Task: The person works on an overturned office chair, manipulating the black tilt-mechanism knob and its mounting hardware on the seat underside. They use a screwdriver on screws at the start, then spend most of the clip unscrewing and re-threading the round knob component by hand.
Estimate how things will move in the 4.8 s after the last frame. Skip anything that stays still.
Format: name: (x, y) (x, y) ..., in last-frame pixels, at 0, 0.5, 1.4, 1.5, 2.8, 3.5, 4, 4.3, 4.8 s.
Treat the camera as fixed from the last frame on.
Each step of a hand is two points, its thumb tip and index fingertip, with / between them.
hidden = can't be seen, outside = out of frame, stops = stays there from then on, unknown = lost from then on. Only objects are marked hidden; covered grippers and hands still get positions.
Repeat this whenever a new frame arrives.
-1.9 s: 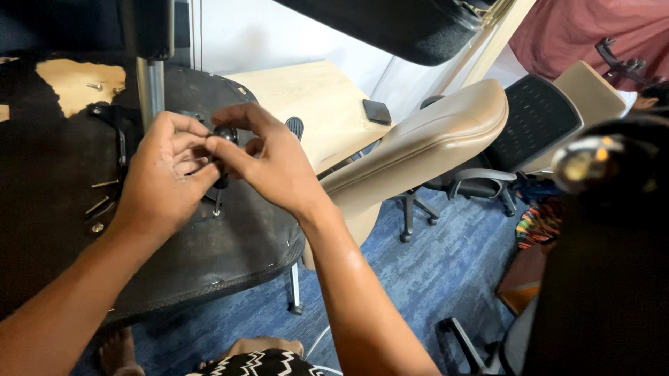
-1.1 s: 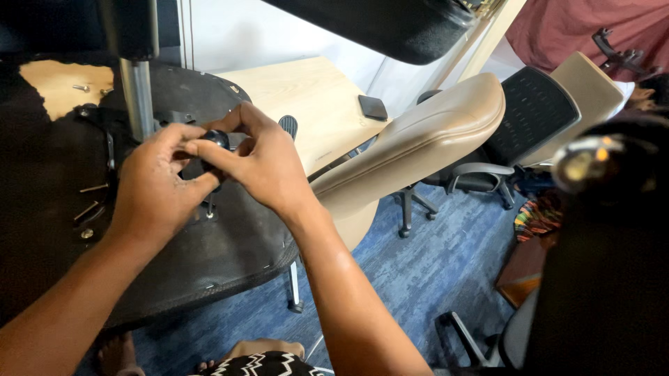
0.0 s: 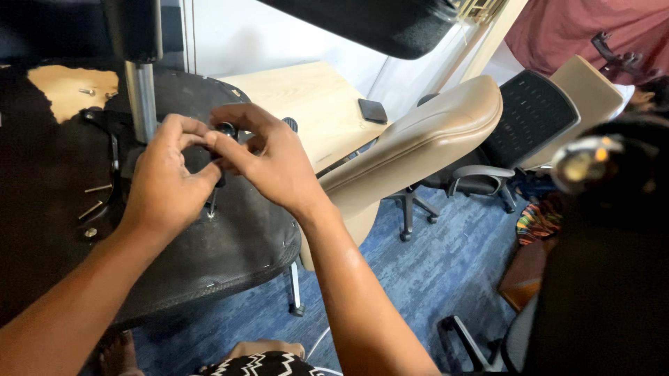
left hand: (223, 166)/(205, 133) (225, 162)/(200, 127) (224, 165)/(197, 123) (223, 167)/(201, 128) (222, 171)/(193, 129) (224, 177)/(219, 142) (222, 178)/(212, 138) (221, 169)/(206, 135) (221, 167)/(203, 133)
right hand: (211, 137)/(217, 113) (211, 134)/(219, 118) (209, 140)/(223, 114) (215, 143)/(218, 120) (221, 146)/(217, 124) (206, 149)/(229, 129) (209, 145)/(227, 122) (218, 147)/(218, 121) (216, 147)/(216, 121)

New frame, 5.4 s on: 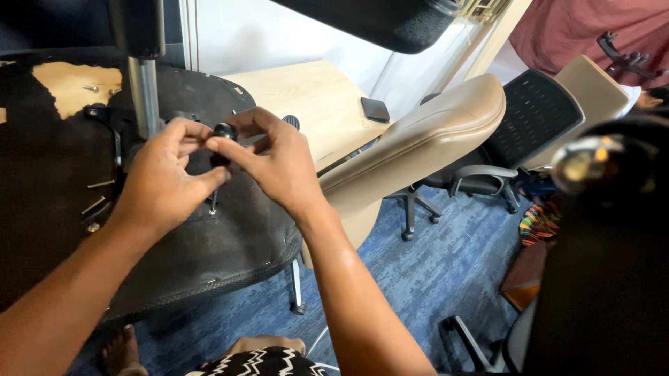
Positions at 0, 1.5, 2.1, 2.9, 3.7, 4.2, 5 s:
left hand: (225, 177)/(212, 142) (219, 168)/(218, 138) (225, 165)/(231, 145) (237, 173)/(236, 145) (233, 164)/(220, 138) (236, 173)/(234, 148) (229, 174)/(221, 169)
right hand: (214, 145)/(231, 123) (221, 143)/(214, 115) (216, 143)/(228, 109) (227, 134)/(227, 125) (215, 124)/(244, 123) (210, 119)/(245, 120) (205, 128)/(236, 118)

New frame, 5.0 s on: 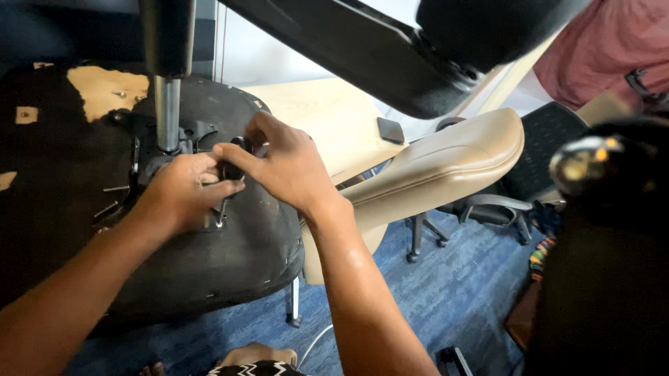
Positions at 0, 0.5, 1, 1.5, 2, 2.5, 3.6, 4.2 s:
black-handled screwdriver: (232, 173) (217, 178) (219, 177) (222, 177) (220, 171) (229, 167) (227, 169) (223, 173)
left hand: (239, 189)/(231, 182) (230, 189)/(219, 181) (227, 193)/(216, 180) (227, 197)/(227, 194) (230, 189)/(218, 193) (233, 189)/(235, 180) (223, 186)/(220, 171) (220, 185)/(212, 155)
right hand: (220, 149)/(249, 139) (208, 162)/(232, 139) (205, 159)/(220, 134) (214, 165)/(207, 140) (197, 156)/(214, 132) (217, 143)/(233, 140) (204, 144)/(227, 144) (201, 152)/(216, 145)

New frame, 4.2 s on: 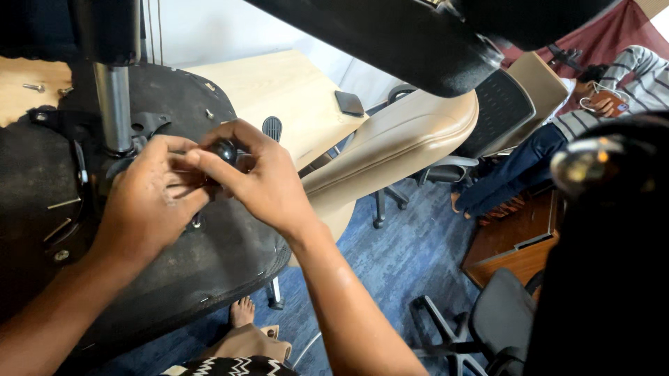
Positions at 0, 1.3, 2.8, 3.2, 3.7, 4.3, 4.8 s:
right hand: (194, 156)/(205, 146) (199, 155)/(186, 134) (194, 159)/(205, 141) (210, 150)/(198, 124) (206, 151)/(197, 129) (207, 155)/(206, 129) (210, 160)/(207, 128)

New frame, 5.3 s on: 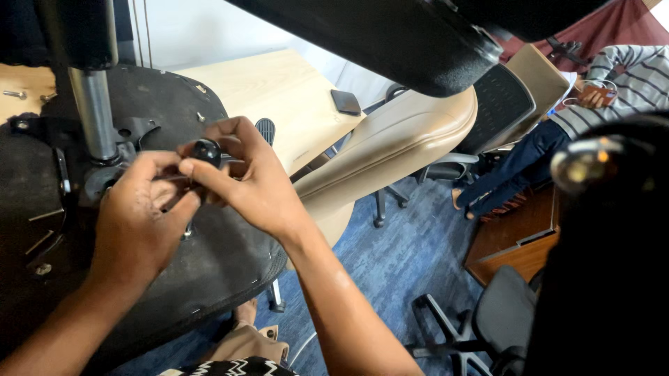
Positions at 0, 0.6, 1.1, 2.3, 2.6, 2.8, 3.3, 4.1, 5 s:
left hand: (196, 199)/(182, 170) (197, 189)/(175, 160) (206, 196)/(189, 161) (199, 190)/(172, 157) (198, 188)/(185, 156) (208, 193)/(190, 162) (204, 191)/(169, 155) (192, 187)/(167, 155) (208, 193)/(182, 162)
right hand: (189, 166)/(209, 137) (199, 159)/(198, 125) (186, 160)/(201, 144) (189, 151)/(202, 141) (200, 147)/(193, 129) (188, 162)/(202, 142) (193, 155)/(193, 135) (187, 152)/(194, 132) (200, 148)/(193, 134)

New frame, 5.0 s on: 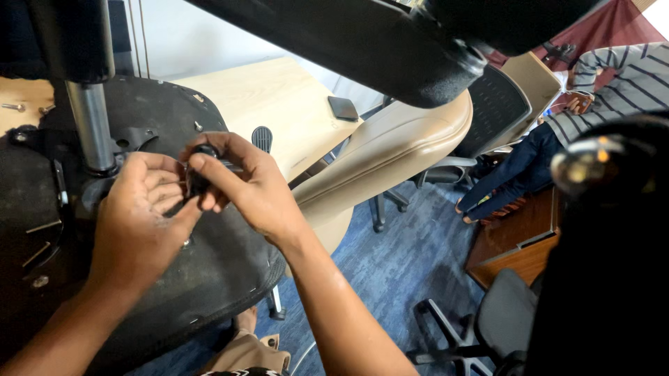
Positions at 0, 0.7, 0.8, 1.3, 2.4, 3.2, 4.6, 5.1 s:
black-handled screwdriver: (198, 181) (195, 183) (193, 186) (191, 185) (182, 183) (190, 188) (200, 189) (202, 182)
left hand: (205, 201)/(178, 170) (202, 202)/(190, 171) (204, 199)/(177, 162) (202, 202)/(172, 163) (197, 202)/(168, 154) (213, 203)/(167, 157) (210, 204)/(184, 179) (215, 192)/(192, 168)
right hand: (194, 156)/(188, 142) (191, 158)/(188, 145) (187, 163)/(187, 149) (185, 163)/(188, 148) (179, 163)/(174, 146) (193, 170)/(178, 154) (202, 175)/(197, 157) (205, 166)/(198, 147)

